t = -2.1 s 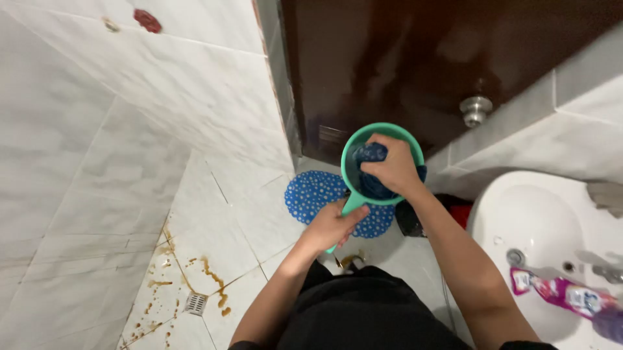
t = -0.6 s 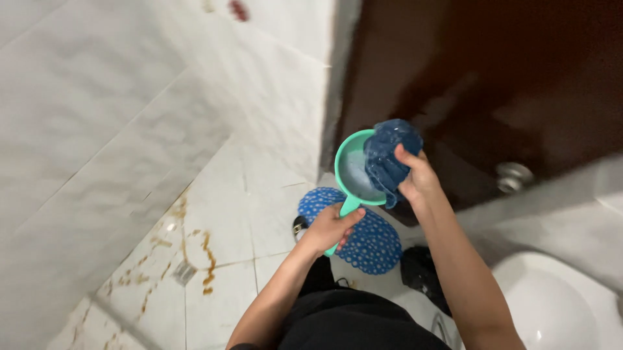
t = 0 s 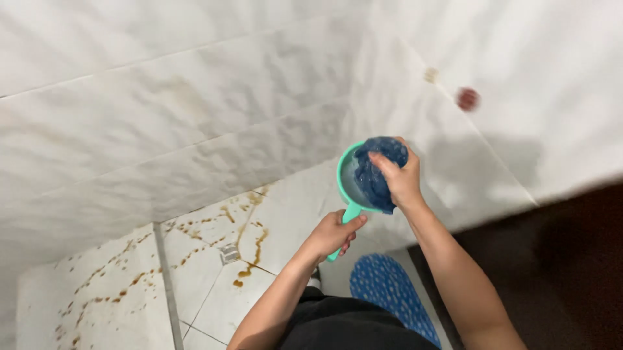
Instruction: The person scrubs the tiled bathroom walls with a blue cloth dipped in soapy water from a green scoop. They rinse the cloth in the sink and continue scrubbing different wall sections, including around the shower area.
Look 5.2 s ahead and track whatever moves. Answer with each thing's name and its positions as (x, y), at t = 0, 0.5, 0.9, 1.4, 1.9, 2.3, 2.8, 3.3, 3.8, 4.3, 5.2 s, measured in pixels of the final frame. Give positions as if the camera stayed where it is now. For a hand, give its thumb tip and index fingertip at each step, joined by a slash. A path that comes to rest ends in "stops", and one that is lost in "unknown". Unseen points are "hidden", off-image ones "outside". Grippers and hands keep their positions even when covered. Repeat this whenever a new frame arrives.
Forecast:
green plastic scoop: (362, 180) (260, 104) (231, 65) (227, 96) (188, 121) (173, 141) (178, 159) (174, 169) (185, 167) (176, 162) (131, 167)
blue cloth: (378, 170) (251, 62) outside (217, 17) (161, 31) outside (191, 92) (100, 15) outside (123, 60) (64, 36)
left hand: (362, 218)/(355, 227) (276, 135)/(277, 152) (257, 102)/(262, 116) (262, 117)/(264, 120) (223, 138)/(226, 139) (208, 158)/(211, 160) (211, 175)/(213, 177) (212, 184)/(213, 186) (223, 186)/(222, 188) (214, 183)/(214, 185) (169, 181)/(173, 182)
right hand: (365, 156)/(377, 148) (240, 57)/(243, 30) outside (225, 25)/(205, 33) (162, 42)/(141, 46) outside (202, 105)/(193, 105) (96, 22)/(68, 17) outside (130, 66)/(108, 73) (69, 41)/(56, 48)

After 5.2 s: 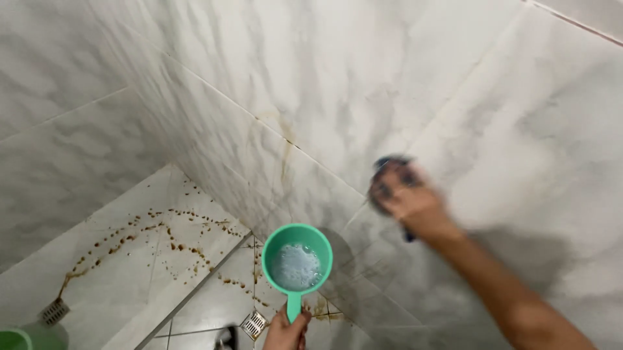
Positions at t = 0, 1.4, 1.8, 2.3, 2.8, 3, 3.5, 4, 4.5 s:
green plastic scoop: (297, 262) (216, 225) (219, 210) (219, 218) (211, 213) (207, 220) (204, 224) (210, 227) (221, 237)
blue cloth: (394, 185) (266, 161) (306, 88) (306, 160) (234, 133) (270, 167) (249, 153) (308, 158) (291, 183)
left hand: (305, 315)/(306, 315) (210, 275)/(214, 270) (216, 257)/(217, 260) (216, 264)/(218, 265) (208, 262)/(210, 261) (201, 270)/(204, 268) (198, 275)/(200, 272) (201, 278)/(208, 275) (214, 280)/(212, 281)
right hand: (391, 189)/(377, 186) (261, 169)/(258, 166) (296, 88)/(281, 72) (312, 162)/(290, 152) (236, 144)/(227, 135) (269, 176)/(261, 170) (249, 163)/(241, 155) (307, 154)/(292, 144) (290, 196)/(286, 185)

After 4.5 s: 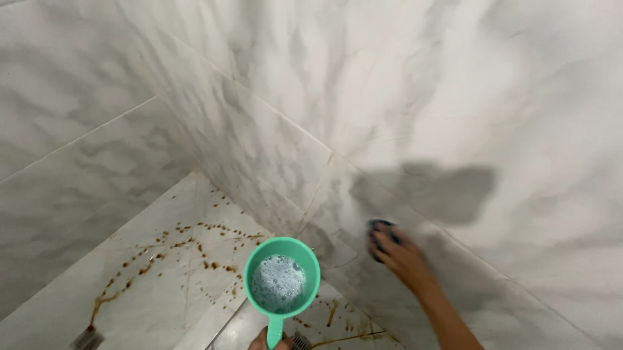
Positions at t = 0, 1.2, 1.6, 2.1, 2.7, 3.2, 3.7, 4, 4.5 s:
green plastic scoop: (281, 279) (363, 278) (381, 305) outside outside outside outside outside outside
blue cloth: (382, 237) (556, 182) outside (529, 321) (598, 322) outside outside outside outside
left hand: (281, 331)/(278, 331) (366, 346)/(365, 344) outside outside outside outside outside outside outside
right hand: (381, 253)/(374, 238) (533, 172)/(522, 161) (621, 308)/(602, 302) (526, 321)/(513, 319) (588, 307)/(576, 309) outside outside outside outside

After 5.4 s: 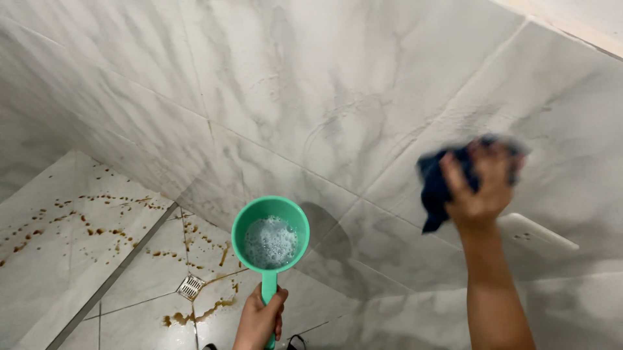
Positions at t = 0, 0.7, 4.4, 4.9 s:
green plastic scoop: (271, 238) (201, 259) (178, 229) (172, 223)
blue cloth: (464, 175) (356, 166) (187, 166) (207, 184)
left hand: (283, 293)/(282, 298) (220, 313)/(220, 318) (184, 254)/(181, 255) unknown
right hand: (449, 159)/(445, 155) (351, 153)/(334, 153) (186, 167)/(176, 161) (208, 183)/(198, 179)

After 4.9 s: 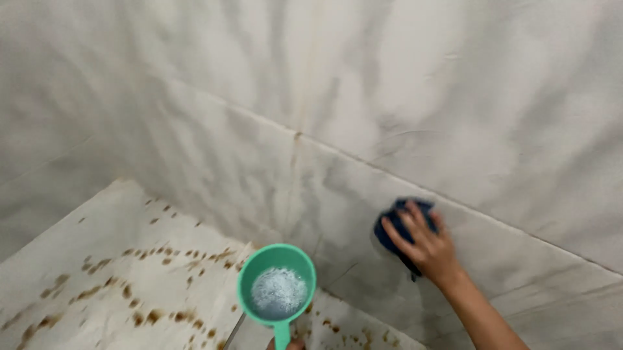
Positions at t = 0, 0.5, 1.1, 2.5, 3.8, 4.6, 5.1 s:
green plastic scoop: (271, 310) (267, 297) (275, 300) (250, 303) (232, 294) (285, 287) (285, 327)
blue cloth: (405, 229) (366, 278) (342, 273) (306, 278) (270, 165) (437, 260) outside
right hand: (401, 227)/(386, 218) (374, 294)/(363, 286) (349, 281)/(331, 272) (296, 289)/(281, 275) (259, 163)/(248, 151) (418, 250)/(420, 246) outside/(617, 280)

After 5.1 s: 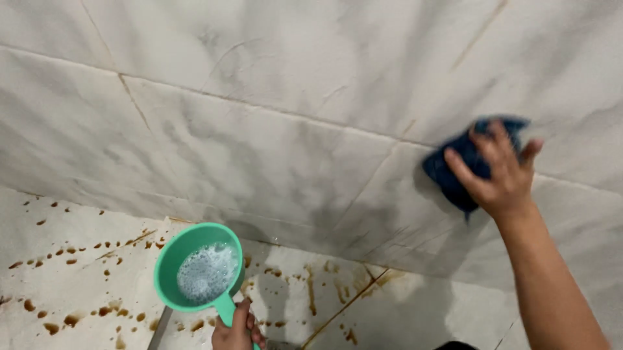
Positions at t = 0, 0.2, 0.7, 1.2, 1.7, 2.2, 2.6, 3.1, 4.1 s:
green plastic scoop: (201, 270) (231, 277) (288, 286) (307, 306) (307, 280) (317, 273) (313, 285) (314, 289) (300, 301)
blue cloth: (472, 160) (425, 167) (531, 170) (482, 222) (509, 154) (512, 181) (369, 227) (417, 238) (431, 244)
left hand: (243, 303)/(245, 308) (273, 309)/(274, 311) (332, 317)/(333, 322) (357, 343)/(360, 349) (347, 319)/(350, 325) (353, 309)/(356, 319) (351, 331)/(350, 335) (351, 339)/(350, 341) outside
right hand: (461, 145)/(446, 148) (413, 159)/(409, 157) (512, 158)/(504, 158) (481, 225)/(467, 224) (485, 147)/(481, 144) (493, 179)/(480, 180) (368, 232)/(352, 231) (420, 250)/(410, 244) (426, 253)/(410, 246)

